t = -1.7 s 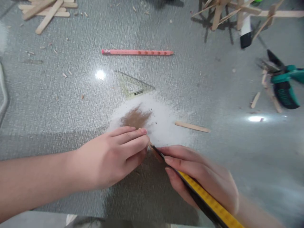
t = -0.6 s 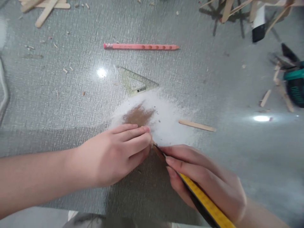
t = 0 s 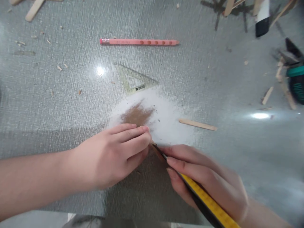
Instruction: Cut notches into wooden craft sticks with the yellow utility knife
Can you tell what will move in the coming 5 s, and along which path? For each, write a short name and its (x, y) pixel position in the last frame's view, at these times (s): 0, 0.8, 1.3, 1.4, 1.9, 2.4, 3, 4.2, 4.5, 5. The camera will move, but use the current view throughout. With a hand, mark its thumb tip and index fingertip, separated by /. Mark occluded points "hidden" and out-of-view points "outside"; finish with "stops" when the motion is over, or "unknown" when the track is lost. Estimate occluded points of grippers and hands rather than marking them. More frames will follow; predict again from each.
yellow and black utility knife: (199, 195) (200, 194) (195, 192) (195, 192) (200, 196) (198, 194) (192, 195) (199, 199) (198, 200) (201, 199)

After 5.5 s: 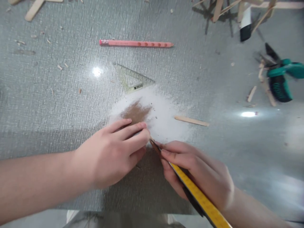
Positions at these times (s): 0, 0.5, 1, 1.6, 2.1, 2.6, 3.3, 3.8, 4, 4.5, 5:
yellow and black utility knife: (192, 189) (221, 184) (226, 191) (210, 192) (205, 191) (201, 191) (193, 197) (196, 192) (193, 190) (187, 192) (194, 189)
wooden craft stick: (150, 139) (150, 148) (147, 140) (143, 145) stops
left hand: (144, 151)/(145, 144) (138, 154)/(146, 146) (141, 158)/(144, 154) (140, 154)/(156, 136) (141, 153)/(157, 136) (141, 152)/(156, 137) (141, 149)/(157, 137) (140, 150)/(157, 136) (140, 151)/(157, 136) stops
right hand: (165, 159)/(160, 158) (181, 160)/(177, 149) (173, 156)/(169, 152) (165, 157)/(157, 158) (165, 158)/(156, 157) (164, 158)/(156, 158) (162, 161)/(155, 165) (165, 160)/(153, 159) (164, 161)/(153, 159) (164, 163)/(155, 162) (164, 161)/(156, 158)

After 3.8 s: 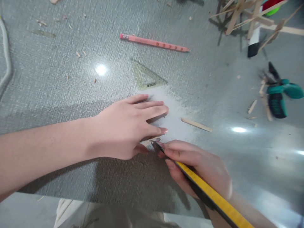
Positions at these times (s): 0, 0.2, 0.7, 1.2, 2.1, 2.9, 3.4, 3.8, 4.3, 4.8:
yellow and black utility knife: (202, 188) (199, 186) (192, 188) (199, 186) (203, 186) (194, 189) (201, 187) (198, 189) (202, 188) (196, 190)

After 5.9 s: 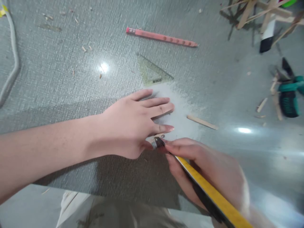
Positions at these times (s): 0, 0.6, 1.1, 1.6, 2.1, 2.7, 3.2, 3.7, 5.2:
yellow and black utility knife: (202, 186) (223, 190) (230, 190) (221, 189) (228, 184) (220, 185) (212, 190) (221, 187) (221, 187)
wooden craft stick: (152, 138) (152, 139) (153, 145) (160, 133) (159, 141) (156, 141) stops
left hand: (148, 145)/(171, 130) (151, 147)/(169, 130) (159, 133)/(156, 136) (151, 142)/(141, 147) (153, 145)/(141, 152) (155, 143)/(140, 151) (153, 143)/(139, 150) (154, 143)/(140, 149) (154, 141)/(141, 148)
right hand: (169, 155)/(165, 155) (181, 157)/(179, 154) (177, 155)/(181, 147) (179, 156)/(180, 148) (176, 155)/(174, 150) (174, 154)/(170, 152) (172, 156)/(166, 157) (174, 156)/(170, 154) (174, 156)/(171, 155)

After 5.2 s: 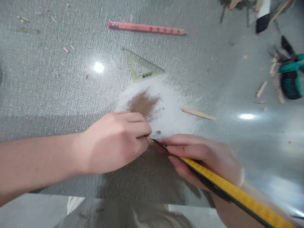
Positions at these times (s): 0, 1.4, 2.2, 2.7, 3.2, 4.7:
yellow and black utility knife: (219, 182) (233, 176) (228, 182) (237, 187) (217, 188) (191, 188)
wooden craft stick: (151, 139) (146, 144) (145, 143) (146, 142) (144, 141) hidden
left hand: (148, 140)/(137, 148) (150, 142)/(137, 149) (139, 133)/(138, 140) (138, 129)/(139, 136) (139, 129)/(140, 138) unknown
right hand: (171, 153)/(165, 153) (180, 150)/(181, 146) (177, 157)/(173, 152) (183, 158)/(185, 151) (165, 153)/(162, 150) (158, 158)/(148, 156)

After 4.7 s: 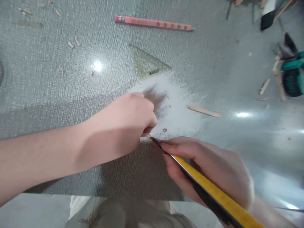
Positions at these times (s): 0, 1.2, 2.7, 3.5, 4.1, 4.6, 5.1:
yellow and black utility knife: (205, 185) (276, 186) (249, 178) (249, 175) (250, 178) (247, 182) (243, 187)
wooden craft stick: hidden (155, 149) (154, 146) (158, 145) (161, 143) (163, 132) (153, 139)
right hand: (167, 155)/(159, 154) (182, 160)/(187, 155) (172, 150)/(174, 153) (174, 148)/(175, 151) (187, 149)/(189, 151) unknown

